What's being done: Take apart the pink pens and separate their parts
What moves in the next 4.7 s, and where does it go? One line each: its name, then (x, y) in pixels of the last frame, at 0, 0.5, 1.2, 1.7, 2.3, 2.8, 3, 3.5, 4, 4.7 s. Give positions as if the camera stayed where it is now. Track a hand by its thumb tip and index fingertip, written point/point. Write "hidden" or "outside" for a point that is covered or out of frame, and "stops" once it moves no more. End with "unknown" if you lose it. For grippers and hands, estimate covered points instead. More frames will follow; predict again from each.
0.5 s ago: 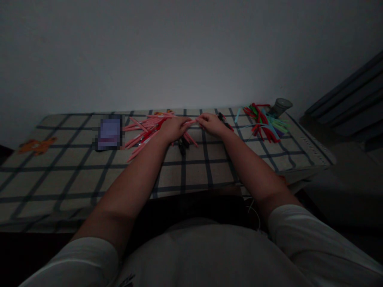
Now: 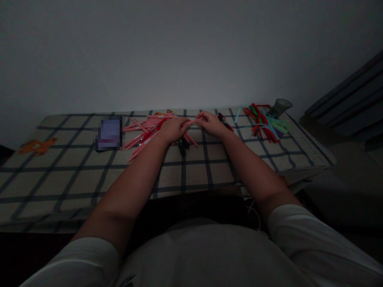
right hand: (195, 120)/(196, 120) (194, 117)/(201, 127) (195, 117)/(199, 123) (196, 117)/(199, 123) (195, 115)/(200, 125) (195, 115)/(200, 124) (195, 114)/(201, 125) (197, 117)/(199, 123) (196, 116)/(200, 124) (199, 109)/(203, 115)

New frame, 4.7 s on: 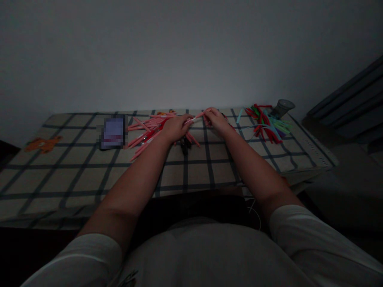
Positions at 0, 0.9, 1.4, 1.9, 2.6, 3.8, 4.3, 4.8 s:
short pink pen end piece: (203, 113) (206, 109) (204, 110) (204, 110) (204, 112) (207, 109) (207, 117) (204, 125)
right hand: (202, 109)/(205, 115) (205, 99)/(209, 110) (205, 100)/(209, 110) (205, 101)/(208, 111) (205, 102)/(206, 112) (207, 97)/(210, 110) (201, 115)/(206, 118) (202, 123)/(203, 119)

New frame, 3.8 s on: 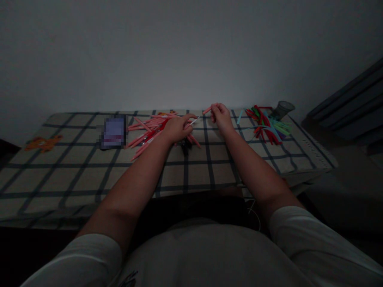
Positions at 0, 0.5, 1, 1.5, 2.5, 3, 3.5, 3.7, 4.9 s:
short pink pen end piece: (208, 110) (207, 117) (204, 125) (208, 121) (204, 121) (205, 120) (208, 120) stops
right hand: (208, 98)/(211, 110) (202, 115)/(207, 119) (202, 124)/(204, 120) (206, 121)/(208, 118) (201, 122)/(199, 123) (202, 122)/(201, 123) (206, 120)/(205, 121) (207, 123)/(207, 123) (206, 123)/(208, 127)

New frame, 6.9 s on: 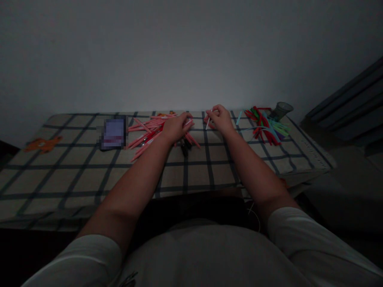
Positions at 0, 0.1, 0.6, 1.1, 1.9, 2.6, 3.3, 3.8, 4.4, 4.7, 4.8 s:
white pen refill: (209, 120) (209, 120) (208, 122) (206, 124) (202, 126) stops
right hand: (203, 109)/(211, 112) (202, 113)/(209, 114) (203, 123)/(209, 124) (208, 128)/(209, 130) (206, 130)/(205, 128) (209, 128)/(211, 131) stops

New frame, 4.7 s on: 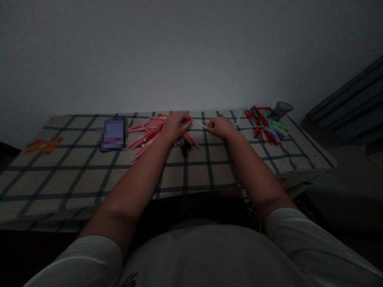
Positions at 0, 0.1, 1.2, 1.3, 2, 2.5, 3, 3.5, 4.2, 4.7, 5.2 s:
white pen refill: (203, 125) (203, 125) (203, 125) (205, 123) (205, 120) (208, 113) (205, 117) (205, 118) (201, 115) (200, 116) (199, 119)
right hand: (209, 128)/(210, 131) (209, 128)/(210, 130) (210, 130)/(210, 131) (209, 130)/(209, 130) (203, 126)/(202, 124) (203, 116)/(207, 115) (199, 119)/(203, 119) (194, 124)/(200, 124) (201, 113)/(204, 115) (201, 113)/(206, 116) (197, 119)/(201, 120)

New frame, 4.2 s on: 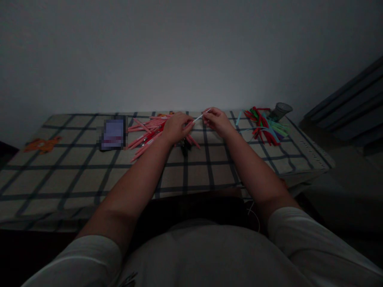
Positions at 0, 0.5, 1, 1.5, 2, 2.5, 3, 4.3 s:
right hand: (201, 113)/(204, 115) (201, 113)/(206, 116) (197, 120)/(201, 120) (197, 120)/(201, 120) (197, 120)/(200, 120) (199, 120)/(199, 120) (206, 127)/(204, 127) (204, 118)/(204, 116)

